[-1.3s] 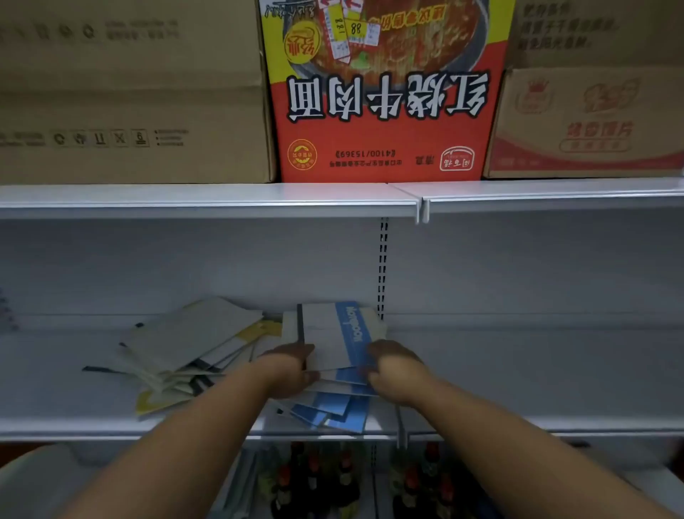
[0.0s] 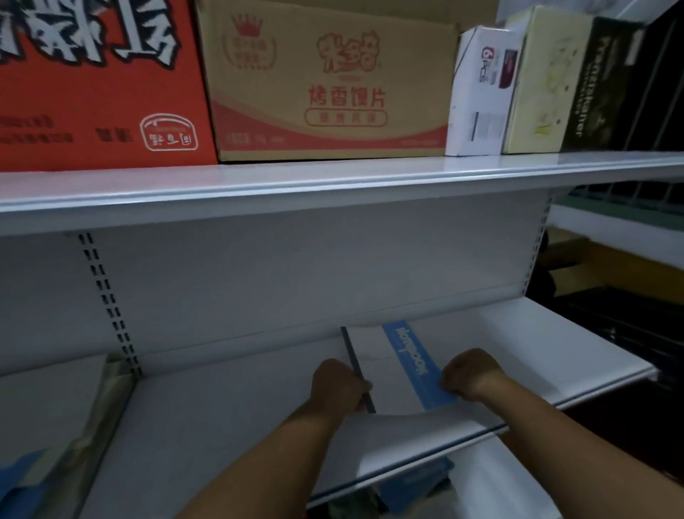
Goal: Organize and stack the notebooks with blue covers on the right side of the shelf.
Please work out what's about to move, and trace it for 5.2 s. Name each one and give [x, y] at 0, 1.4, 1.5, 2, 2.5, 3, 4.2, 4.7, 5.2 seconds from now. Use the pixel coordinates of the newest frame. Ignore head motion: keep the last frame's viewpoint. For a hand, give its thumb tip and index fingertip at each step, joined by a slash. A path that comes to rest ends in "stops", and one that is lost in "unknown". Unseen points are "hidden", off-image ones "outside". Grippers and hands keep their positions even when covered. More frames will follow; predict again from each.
blue and white notebook: [398, 367] [372, 366] stops
blue and white notebook: hidden outside outside outside outside outside outside outside [103, 416]
plain cream notebook: hidden [191, 348] [208, 346] [265, 396] [256, 399] [259, 394] [258, 363] [252, 404] [255, 394]
left hand: [372, 385]/[363, 392] [185, 337]/[205, 334] [187, 312]/[213, 321] [205, 398]/[204, 392] outside [142, 428]/[153, 392] [197, 348]/[195, 329] [8, 434]/outside [54, 435]/[60, 406]
right hand: [442, 382]/[445, 384] [239, 335]/[218, 328] [241, 347]/[227, 338] [257, 428]/[275, 439] [124, 452]/[148, 419] [239, 435]/[263, 388] [281, 393]/[295, 373] [218, 405]/[235, 379] [152, 426]/[151, 424]

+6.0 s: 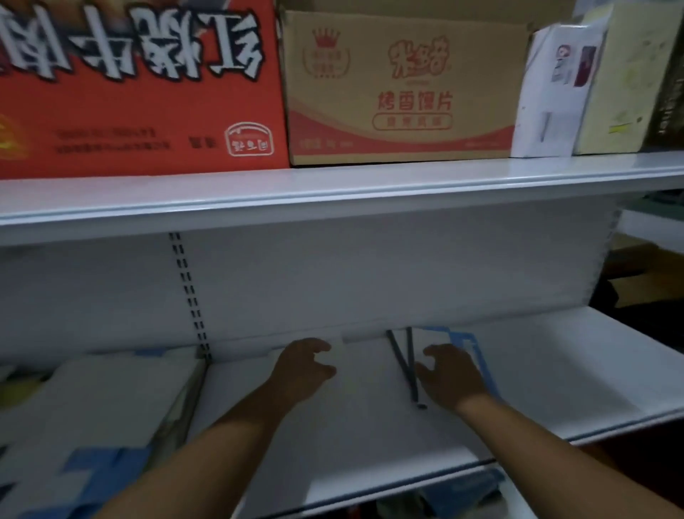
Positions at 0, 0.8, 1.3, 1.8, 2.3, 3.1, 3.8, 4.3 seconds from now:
blue and white notebook: hidden hidden [75, 416] [75, 416] [81, 419] [338, 382] [428, 376] [428, 376]
plain cream notebook: [107, 401] [159, 387] [311, 367] [336, 366] [327, 394] stops
plain cream notebook: hidden hidden hidden hidden hidden [93, 401] [93, 401] [128, 389]
left hand: [336, 369]/[330, 347] [131, 418]/[121, 425] [239, 353]/[238, 347] [286, 366]/[293, 366] [109, 405]/[97, 394] [296, 393]/[295, 377] [169, 397]/[174, 388] [74, 420]/[78, 402]
right hand: [414, 361]/[424, 350] [184, 409]/[184, 409] [363, 364]/[352, 352] [377, 368]/[377, 362] [230, 407]/[228, 400] [363, 393]/[374, 374] [239, 397]/[241, 391] [206, 392]/[194, 399]

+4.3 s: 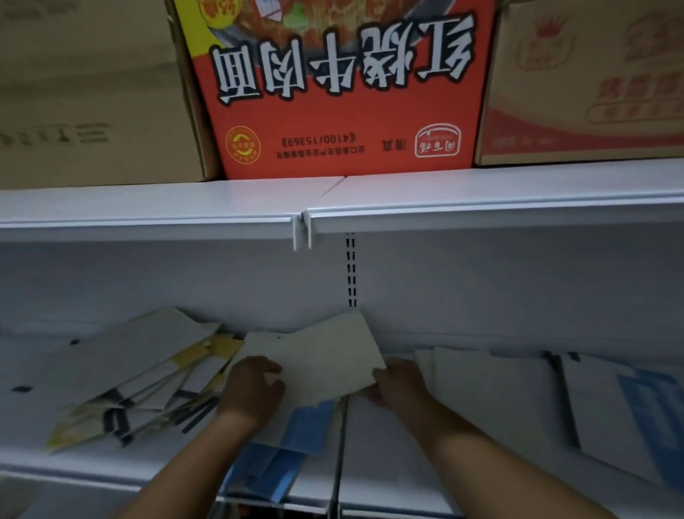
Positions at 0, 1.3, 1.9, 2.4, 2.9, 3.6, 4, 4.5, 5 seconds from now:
blue and white notebook: hidden [303, 392] [565, 390] [609, 419] stops
blue and white notebook: hidden hidden hidden hidden hidden [293, 385] [293, 385] [303, 385] [496, 381]
plain cream notebook: [318, 361] [483, 428] [483, 428] [483, 428] [483, 428] [483, 428] hidden hidden hidden
plain cream notebook: hidden hidden [289, 363] [289, 363] [293, 365] [440, 372] [491, 410] [483, 408] [483, 408]
left hand: [277, 376]/[277, 362] [281, 394]/[264, 376] [515, 388]/[527, 370] [384, 366]/[387, 357] [253, 383]/[254, 376] [386, 368]/[390, 370] [351, 367]/[345, 361] [261, 406]/[259, 387] [453, 391]/[459, 380]
right hand: [373, 378]/[364, 381] [327, 407]/[342, 419] [651, 421]/[664, 439] [460, 369]/[458, 361] [322, 384]/[339, 399] [484, 364]/[476, 358] [470, 386]/[473, 365] [312, 407]/[325, 414] [543, 410]/[567, 430]

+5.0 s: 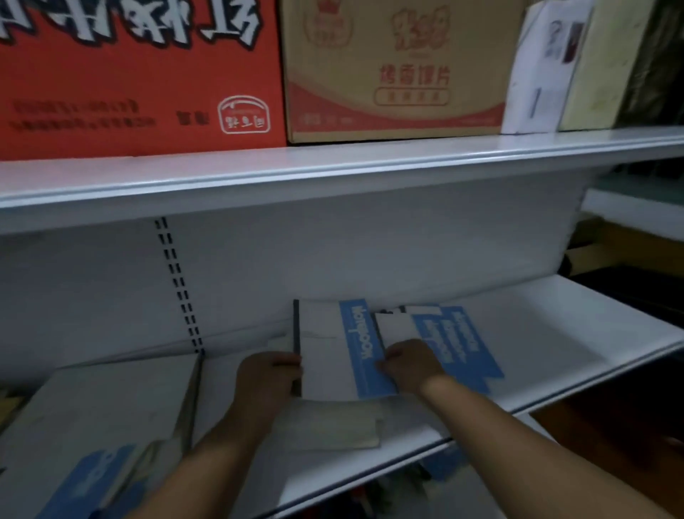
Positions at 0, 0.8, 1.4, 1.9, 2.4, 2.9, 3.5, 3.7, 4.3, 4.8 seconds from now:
blue and white notebook: [341, 350] [424, 351] [424, 351] [424, 351] [424, 351] [424, 351] hidden hidden hidden hidden
blue and white notebook: hidden hidden hidden [64, 472] [82, 462] [118, 438] [410, 338] [427, 354] [414, 354] [414, 354]
plain cream notebook: [112, 405] [112, 405] [169, 384] [324, 351] [326, 375] stops
plain cream notebook: hidden hidden hidden hidden hidden hidden [122, 432] [122, 432] [51, 455] [106, 433]
left hand: [301, 373]/[305, 360] [158, 430]/[162, 415] [147, 369]/[128, 332] [294, 342]/[298, 337] [105, 435]/[99, 418] [48, 459]/[55, 446] [357, 339]/[358, 352] [306, 352]/[308, 370] outside [112, 413]/[97, 373]
right hand: [378, 363]/[395, 374] [215, 391]/[222, 409] [236, 338]/[214, 332] [365, 339]/[361, 323] [201, 416]/[195, 425] [170, 435]/[163, 432] [443, 338]/[446, 335] [410, 331]/[414, 323] [108, 446]/[141, 432] [168, 418]/[168, 410]

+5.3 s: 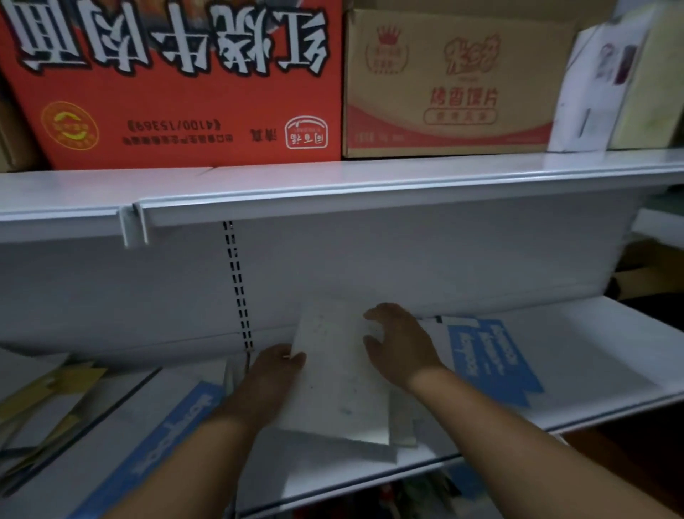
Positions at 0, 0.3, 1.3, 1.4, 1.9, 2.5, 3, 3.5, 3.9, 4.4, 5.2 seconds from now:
blue and white notebook: [128, 444] [128, 444] [257, 381] [327, 372] [444, 369] [433, 369] [433, 369] [433, 369] [433, 369] hidden hidden
blue and white notebook: hidden hidden hidden hidden hidden hidden hidden [135, 464] [148, 482] [414, 363] [448, 379]
plain cream notebook: [339, 371] [353, 367] [355, 368] [355, 368] [355, 368] [355, 368] hidden hidden hidden hidden hidden
plain cream notebook: hidden hidden hidden [151, 409] [151, 409] [159, 412] [279, 388] [341, 368] stops
plain cream notebook: hidden hidden hidden hidden hidden hidden hidden hidden hidden [175, 418] [180, 434]
left hand: [303, 355]/[309, 355] [258, 377]/[254, 366] [215, 382]/[219, 376] [283, 370]/[286, 365] [339, 347]/[342, 345] [153, 435]/[144, 464] [254, 367]/[253, 352] [164, 429]/[148, 404] [120, 444]/[109, 432] [381, 350]/[377, 329] [171, 440]/[163, 421]
right hand: [365, 331]/[364, 307] [347, 374]/[337, 353] [307, 368]/[303, 358] [364, 358]/[362, 343] [412, 340]/[417, 330] [205, 412]/[239, 394] [338, 307]/[335, 300] [240, 411]/[231, 405] [202, 458]/[202, 438] [445, 352]/[450, 340] [195, 447]/[220, 433]

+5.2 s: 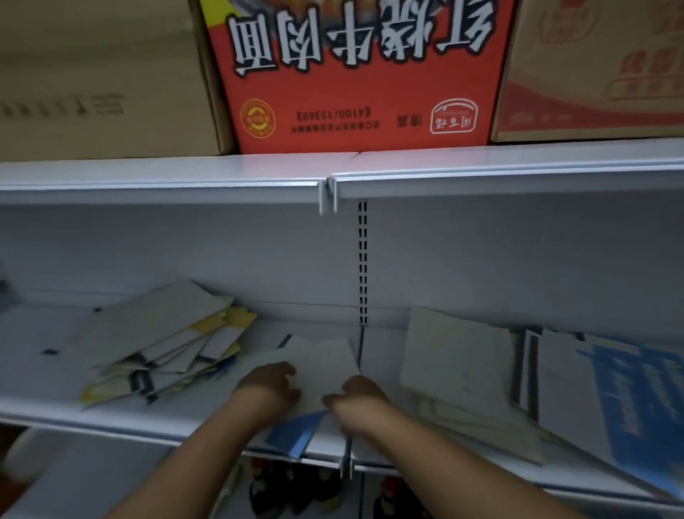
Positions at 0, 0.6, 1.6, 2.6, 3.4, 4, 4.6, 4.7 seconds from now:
blue and white notebook: hidden hidden [293, 398] [572, 390] [571, 394] [672, 404] outside outside
plain cream notebook: [310, 380] [317, 400] [429, 358] [429, 358] [429, 358] hidden hidden hidden
plain cream notebook: hidden hidden hidden [300, 365] [301, 385] [441, 361] [492, 370] [495, 370]
left hand: [300, 383]/[293, 367] [298, 378]/[269, 361] [285, 393]/[264, 362] [428, 317]/[424, 305] [293, 345]/[292, 338] [420, 352]/[412, 350] [481, 359]/[463, 341] [486, 371]/[463, 347]
right hand: [320, 394]/[337, 390] [333, 394]/[352, 378] [330, 384]/[335, 377] [591, 370]/[622, 361] [417, 358]/[413, 342] [564, 400]/[569, 368] [567, 416]/[559, 369] [590, 378]/[602, 352]

